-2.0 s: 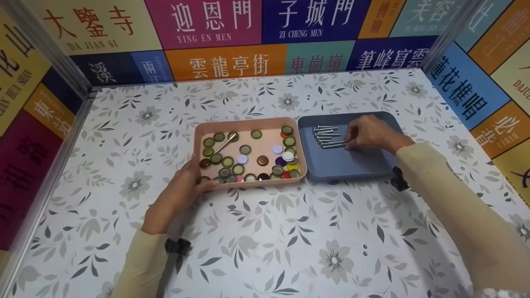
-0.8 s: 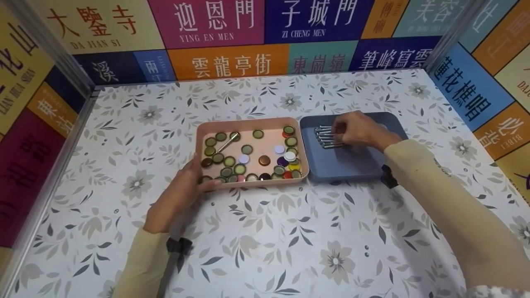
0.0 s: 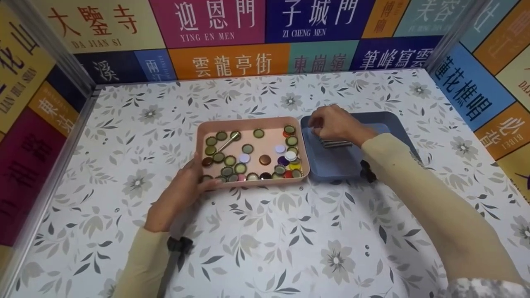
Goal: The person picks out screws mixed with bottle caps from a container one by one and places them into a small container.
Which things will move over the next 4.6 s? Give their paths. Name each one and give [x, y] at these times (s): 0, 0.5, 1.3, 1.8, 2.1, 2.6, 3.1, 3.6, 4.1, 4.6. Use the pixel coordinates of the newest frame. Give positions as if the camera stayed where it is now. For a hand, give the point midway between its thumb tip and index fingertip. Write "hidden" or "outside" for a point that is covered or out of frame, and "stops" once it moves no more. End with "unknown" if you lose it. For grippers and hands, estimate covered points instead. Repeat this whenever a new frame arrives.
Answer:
right hand: [317, 126] [306, 123] [287, 126] [274, 130] [267, 131] [257, 132] [249, 133] [245, 133] [242, 133] [241, 134]

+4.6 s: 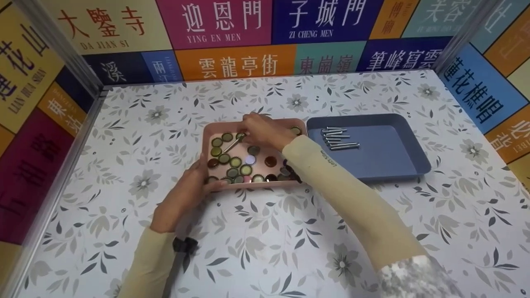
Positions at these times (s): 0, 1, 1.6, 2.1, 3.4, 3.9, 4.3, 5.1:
long silver screw: [234, 144] [234, 143] [238, 145] [240, 142] [272, 140] [281, 137] [295, 134] [320, 134]
right hand: [247, 135] [249, 139] [252, 137] [254, 135] [288, 133] [297, 132] [310, 127] [338, 130]

